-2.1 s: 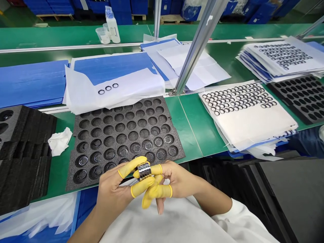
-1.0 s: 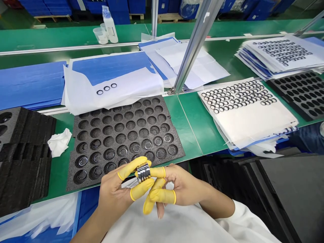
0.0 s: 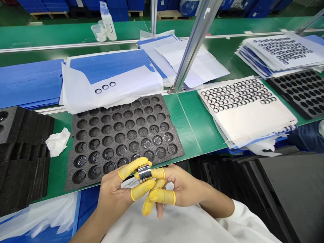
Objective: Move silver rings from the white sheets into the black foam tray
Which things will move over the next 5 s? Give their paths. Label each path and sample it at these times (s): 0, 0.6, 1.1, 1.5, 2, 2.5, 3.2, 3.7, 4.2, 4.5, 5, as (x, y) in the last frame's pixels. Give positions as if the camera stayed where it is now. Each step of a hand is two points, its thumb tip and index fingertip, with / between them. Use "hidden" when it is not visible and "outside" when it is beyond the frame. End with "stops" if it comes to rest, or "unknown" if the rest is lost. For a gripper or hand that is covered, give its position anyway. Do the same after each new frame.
stack of silver rings: (144, 173) (146, 175) (144, 175) (143, 174) (145, 178) (147, 182) (145, 176) (144, 178) (144, 173) (152, 161) (153, 154)
left hand: (146, 175)/(148, 157) (150, 181)/(151, 168) (151, 182)/(150, 164) (147, 180)/(147, 162) (146, 180)/(146, 164) (147, 188)/(151, 169) (144, 188)/(143, 157) (147, 186)/(147, 165) (146, 178)/(147, 160) (142, 174)/(145, 155) (139, 161)/(142, 155)
right hand: (150, 199)/(140, 200) (149, 182)/(138, 196) (148, 201)/(146, 199) (147, 196)/(143, 197) (152, 187)/(142, 200) (148, 195)/(139, 202) (145, 182)/(146, 188) (145, 207)/(133, 201) (148, 175)/(145, 191) (144, 168)/(150, 179) (148, 161)/(151, 171)

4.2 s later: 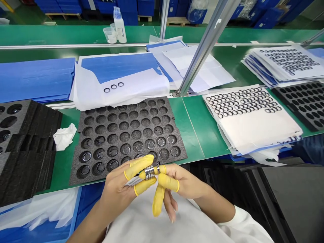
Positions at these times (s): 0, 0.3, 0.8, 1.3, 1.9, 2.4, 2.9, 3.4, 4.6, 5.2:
stack of silver rings: (151, 172) (158, 161) (159, 154) (157, 149) (156, 148) (153, 143) (152, 133) (152, 146) (170, 150) (160, 150)
silver ring: hidden hidden (152, 159) (142, 151) (139, 148) (135, 143) (114, 137) stops
silver ring: hidden hidden hidden hidden hidden hidden hidden hidden (157, 150) (147, 152)
left hand: (151, 178)/(154, 160) (148, 173)/(153, 155) (145, 161)/(147, 155) (138, 155)/(141, 160) (137, 153)/(140, 160) (128, 149)/(129, 147) (112, 141)/(115, 145) (136, 153)/(139, 151) (138, 158)/(140, 160) (140, 163)/(143, 163)
right hand: (156, 174)/(150, 191) (152, 167)/(156, 179) (155, 160)/(156, 171) (161, 149)/(153, 157) (161, 147)/(152, 157) (153, 145)/(147, 150) (150, 135)/(148, 137) (145, 149)/(144, 160) (159, 150)/(154, 156) (147, 154)/(148, 160)

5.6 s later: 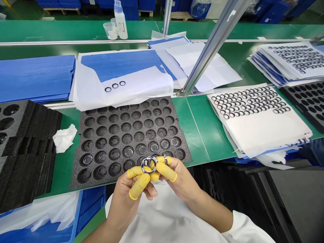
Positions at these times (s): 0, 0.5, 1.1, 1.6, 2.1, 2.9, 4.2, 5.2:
stack of silver rings: (166, 161) (166, 161) (171, 159) (174, 164) (168, 163) (164, 151) (75, 144) hidden
silver ring: (148, 165) (148, 167) (127, 139) (128, 139) stops
silver ring: (152, 163) (152, 164) (155, 160) (158, 166) (154, 166) (139, 138) (140, 133) (140, 133)
left hand: (147, 183)/(150, 175) (147, 180)/(147, 172) (126, 146)/(127, 143) (124, 144)/(129, 145) (148, 168)/(150, 169) (139, 144)/(138, 144) (52, 150)/(80, 149) unknown
right hand: (154, 164)/(157, 174) (153, 165)/(157, 176) (161, 159)/(157, 167) (167, 166)/(162, 175) (157, 165)/(160, 174) (166, 155)/(157, 149) (120, 164)/(125, 162) unknown

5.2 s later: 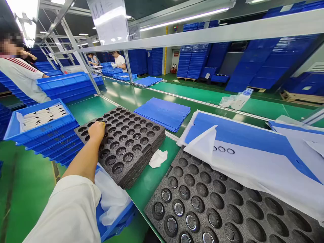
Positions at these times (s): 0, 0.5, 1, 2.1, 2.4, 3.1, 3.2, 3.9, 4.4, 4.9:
set of three silver rings: (222, 149) (222, 149) (222, 149) (227, 155) outside hidden outside hidden outside outside

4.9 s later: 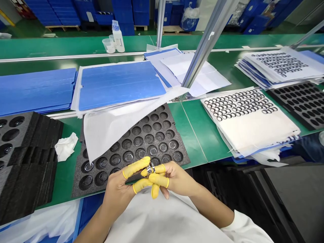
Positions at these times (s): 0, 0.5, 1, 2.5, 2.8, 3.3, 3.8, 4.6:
set of three silver rings: (150, 169) (152, 172) (148, 172) (155, 179) (156, 178) (157, 178) (157, 173) (164, 173)
left hand: (148, 179)/(147, 160) (151, 183)/(149, 163) (146, 181)/(146, 163) (150, 188)/(150, 168) (151, 186)/(152, 171) (150, 185)/(154, 176) (150, 184)/(154, 169) (159, 189)/(159, 164)
right hand: (148, 178)/(146, 187) (149, 179)/(150, 191) (148, 180)/(142, 189) (154, 188)/(143, 193) (157, 178)/(157, 196) (159, 173)/(159, 199) (155, 179)/(147, 192) (160, 181)/(143, 183)

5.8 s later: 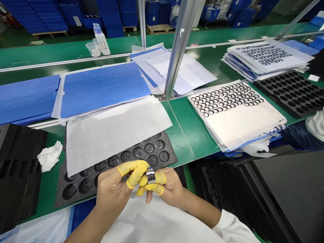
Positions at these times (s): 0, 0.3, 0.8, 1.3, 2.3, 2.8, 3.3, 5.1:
set of three silver rings: (151, 175) (153, 170) (152, 174) (151, 173) (143, 174) (144, 174) (140, 176) (149, 157)
left hand: (142, 168)/(146, 164) (154, 180)/(151, 158) (150, 184)/(150, 164) (149, 186)/(148, 161) (142, 184)/(136, 158) (142, 188)/(138, 162) (141, 187)/(138, 163) (106, 121)/(103, 120)
right hand: (148, 184)/(141, 196) (151, 179)/(136, 178) (151, 197)/(134, 180) (151, 180)/(134, 184) (144, 201)/(131, 187) (142, 181)/(131, 188) (138, 191)/(131, 185) (148, 156)/(157, 172)

